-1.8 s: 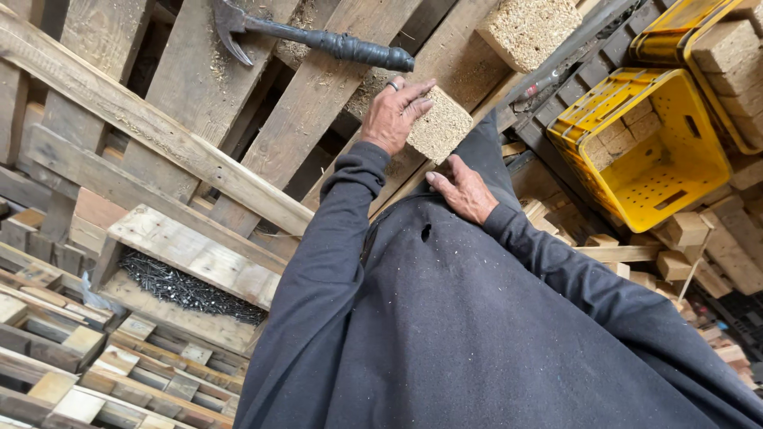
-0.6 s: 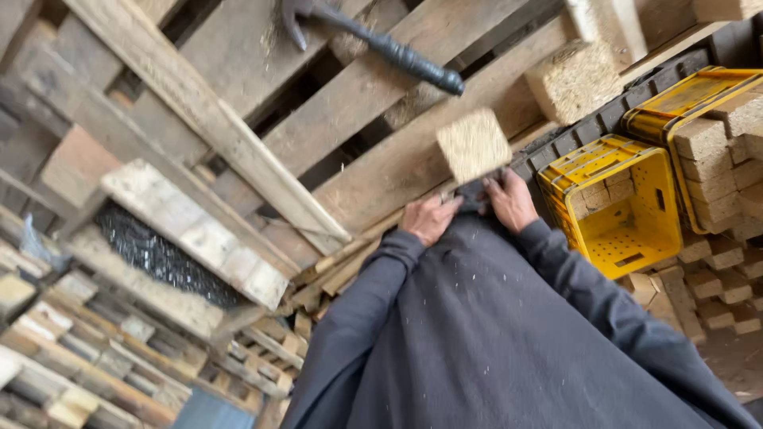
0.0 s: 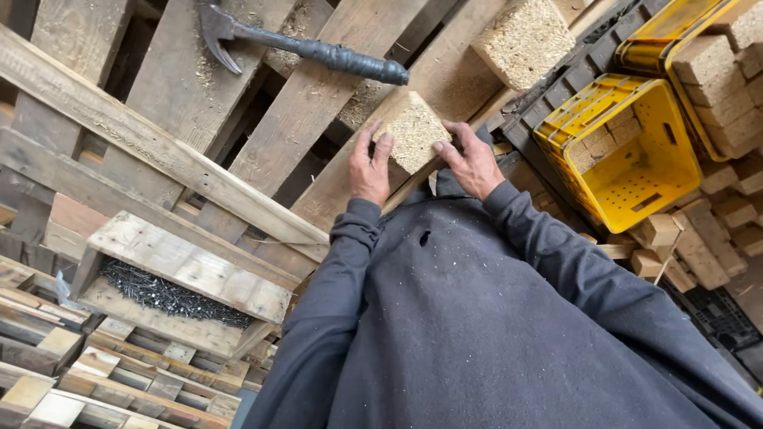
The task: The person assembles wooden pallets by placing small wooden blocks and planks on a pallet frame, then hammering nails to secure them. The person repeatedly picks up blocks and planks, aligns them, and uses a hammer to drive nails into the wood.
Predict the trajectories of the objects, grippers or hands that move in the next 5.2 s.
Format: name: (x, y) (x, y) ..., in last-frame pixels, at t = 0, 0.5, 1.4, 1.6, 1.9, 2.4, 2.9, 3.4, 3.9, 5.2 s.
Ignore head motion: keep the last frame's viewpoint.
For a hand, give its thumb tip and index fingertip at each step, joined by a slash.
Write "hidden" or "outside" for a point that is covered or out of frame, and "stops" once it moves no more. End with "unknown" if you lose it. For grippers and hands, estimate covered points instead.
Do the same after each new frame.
pressed wood chip block: (411, 131) (409, 155) (423, 135) stops
long light wooden plank with dark knot: hidden hidden outside outside outside outside (560, 32) (587, 6) (574, 7) (581, 1)
left hand: (391, 136)/(383, 123) (388, 162)/(378, 146) outside outside outside (348, 85)/(363, 70) (367, 179)/(367, 191) (555, 52)/(518, 11) outside outside
right hand: (439, 146)/(445, 127) (441, 168)/(442, 153) outside outside outside outside outside outside outside outside

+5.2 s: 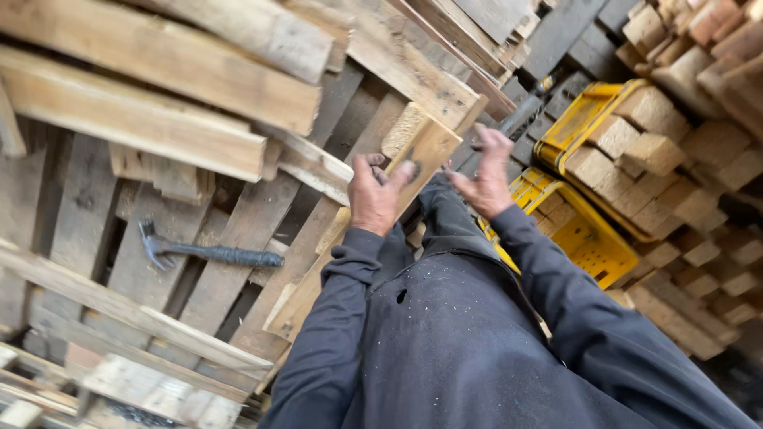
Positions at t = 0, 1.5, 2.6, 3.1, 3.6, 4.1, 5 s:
claw hammer with black taped handle: (209, 253) (338, 224) (476, 201) (553, 236) (570, 220) (583, 234) (453, 187)
handful of metal nails: hidden (260, 275) hidden (421, 143) (394, 134) (393, 141) (393, 153)
left hand: (406, 171)/(382, 167) (241, 266)/(254, 261) (435, 141)/(434, 131) (424, 134)/(426, 124) (398, 124)/(399, 119) (390, 115)/(396, 116) (380, 121)/(386, 120)
right hand: (451, 175)/(478, 127) (349, 270)/(357, 256) (468, 253)/(464, 255) (508, 277)/(495, 268) (533, 255)/(503, 241) (544, 262)/(519, 247) (448, 230)/(446, 234)

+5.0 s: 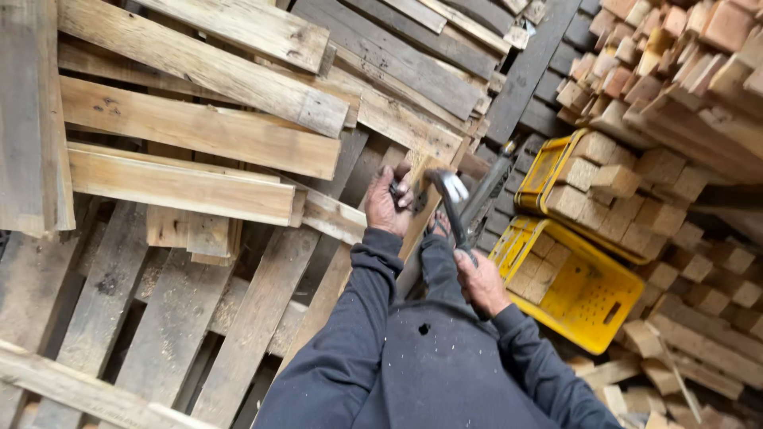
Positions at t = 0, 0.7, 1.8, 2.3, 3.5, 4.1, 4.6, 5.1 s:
claw hammer with black taped handle: (454, 217) (470, 228) (482, 254) (489, 244) (468, 237) (488, 226) (469, 228) (313, 259)
handful of metal nails: (398, 194) (405, 209) (397, 192) hidden hidden hidden hidden hidden
left hand: (384, 169)/(388, 168) (392, 186)/(403, 190) (412, 187)/(411, 179) (428, 197)/(427, 188) (381, 180)/(378, 174) (381, 176)/(379, 176) (308, 242)/(324, 244) (298, 324)/(304, 325)
right hand: (458, 255)/(457, 262) (468, 263)/(470, 279) (473, 293)/(469, 297) (483, 293)/(481, 295) (480, 262)/(481, 275) (488, 263)/(491, 282) (472, 266)/(477, 279) (357, 291)/(371, 274)

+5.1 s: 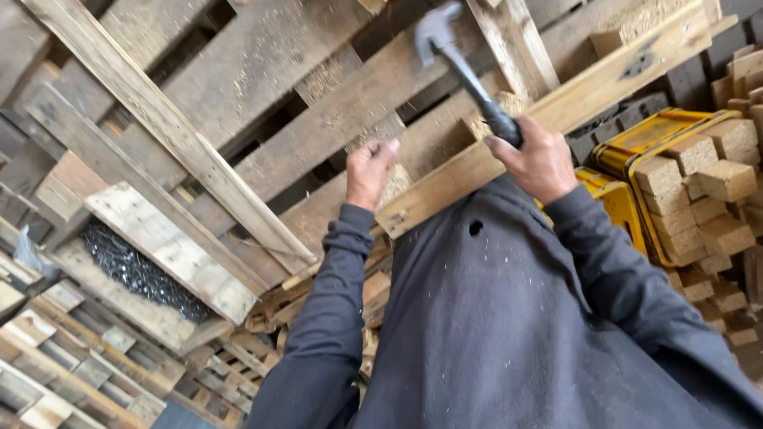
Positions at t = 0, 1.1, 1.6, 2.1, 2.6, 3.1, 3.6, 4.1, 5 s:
long light wooden plank with dark knot: (542, 119) (520, 129) (520, 135) (525, 136) (550, 120) (536, 129) stops
claw hammer with black taped handle: (469, 77) (467, 68) (467, 68) (467, 68) (467, 68) (460, 56) (603, 186) (580, 189) (536, 180)
handful of metal nails: hidden hidden hidden hidden hidden hidden (451, 150) (497, 181) (484, 130)
left hand: (398, 144)/(398, 150) (471, 188)/(446, 134) (493, 171)/(470, 140) (498, 168)/(479, 141) (512, 168)/(491, 136) (512, 159)/(495, 133) (448, 128)/(456, 124) (483, 163)/(495, 161) (504, 127)/(503, 125)
right hand: (492, 141)/(513, 132) (471, 158)/(530, 127) (475, 166)/(526, 135) (486, 162)/(531, 130) (513, 170)/(550, 142) (499, 79)/(506, 62) (568, 242)/(577, 239) (568, 243)/(570, 240) (529, 221)/(523, 223)

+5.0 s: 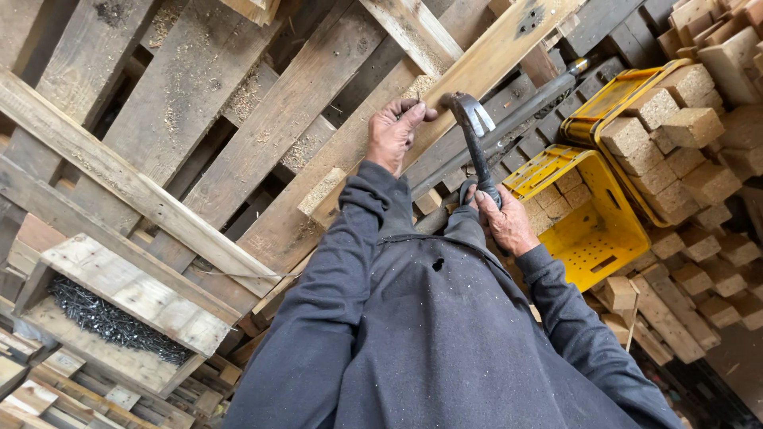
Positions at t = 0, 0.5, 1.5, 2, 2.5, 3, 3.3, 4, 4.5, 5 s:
claw hammer with black taped handle: (477, 155) (497, 144) (583, 89) (561, 87) (505, 116) (477, 127) (483, 142) (494, 149) (529, 142) (565, 103)
handful of metal nails: (405, 113) hidden hidden hidden hidden (382, 127) (399, 143) (424, 123) (425, 124) hidden
left hand: (422, 106)/(422, 104) (443, 103)/(440, 94) (399, 80)/(403, 82) (397, 77)/(400, 73) (393, 70)/(386, 60) (356, 113)/(371, 108) (388, 125)/(402, 126) (435, 113)/(433, 107) (427, 114)/(425, 102) (388, 65)/(377, 83)
right hand: (478, 196)/(476, 200) (496, 200)/(495, 207) (566, 147)/(555, 156) (556, 167)/(552, 175) (510, 176)/(515, 186) (488, 170)/(487, 179) (486, 181)/(488, 184) (496, 200)/(500, 211) (517, 207)/(516, 210) (551, 163)/(547, 169)

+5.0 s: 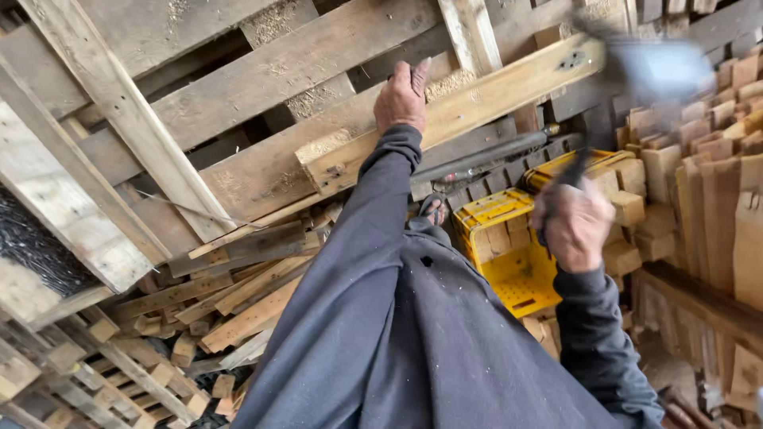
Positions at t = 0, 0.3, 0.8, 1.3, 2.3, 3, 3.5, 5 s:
claw hammer with black taped handle: (590, 143) (495, 166) (500, 169) (498, 175) (423, 49) (423, 49) (423, 49) (424, 25)
left hand: (429, 58)/(410, 71) (421, 61)/(398, 64) (400, 64)/(393, 48) (407, 63)/(404, 48) (325, 171)/(321, 169) (320, 170)/(314, 166) (343, 183)/(312, 155) (314, 175)/(322, 174)
right hand: (558, 191)/(547, 197) (505, 183)/(508, 194) (507, 187)/(507, 198) (500, 210)/(498, 218) (408, 182)/(399, 171) (349, 170)/(337, 130) (353, 172)/(339, 132) (441, 46)/(458, 30)

